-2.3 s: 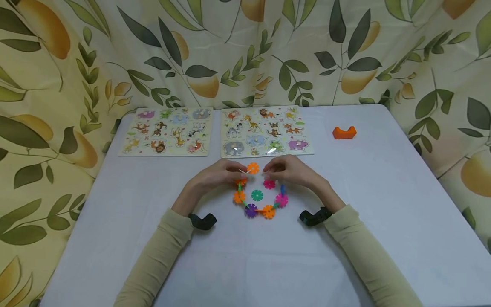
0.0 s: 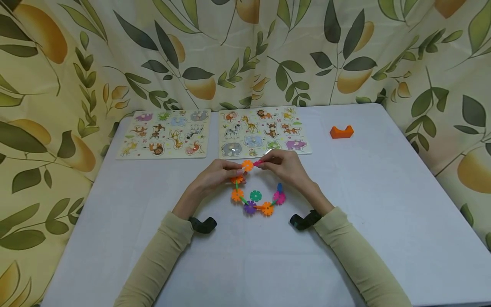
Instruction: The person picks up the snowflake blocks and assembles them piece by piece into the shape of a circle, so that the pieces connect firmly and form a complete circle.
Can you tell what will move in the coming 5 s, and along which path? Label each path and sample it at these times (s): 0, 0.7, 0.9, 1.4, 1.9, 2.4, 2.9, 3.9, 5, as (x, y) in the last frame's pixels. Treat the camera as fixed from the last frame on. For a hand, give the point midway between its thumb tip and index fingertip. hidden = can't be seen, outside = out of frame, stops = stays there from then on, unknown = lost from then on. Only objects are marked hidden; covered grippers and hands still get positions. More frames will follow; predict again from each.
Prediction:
multicolored snowflake block chain: (249, 207) (259, 209) (257, 212) (257, 211) (255, 210) (255, 211) (254, 211) (255, 212) (260, 205)
pink snowflake block: (258, 163) (256, 166) (253, 167) (250, 168) (248, 167) (248, 166) (249, 170) (246, 172) (245, 170)
green snowflake block: (255, 196) (255, 196) (255, 196) (254, 195) (258, 179) (258, 166) (257, 169) (252, 168) (251, 165)
right hand: (268, 164) (265, 166) (262, 169) (263, 194) (265, 179) (267, 162) (265, 164) (282, 181) (271, 171)

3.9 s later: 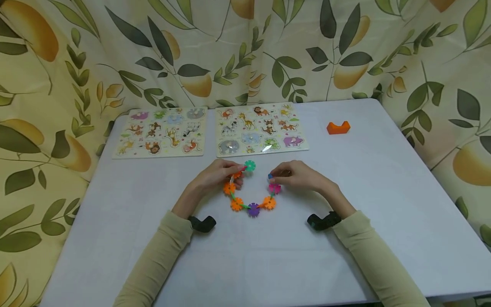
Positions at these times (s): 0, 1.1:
right hand: (279, 177) (268, 168)

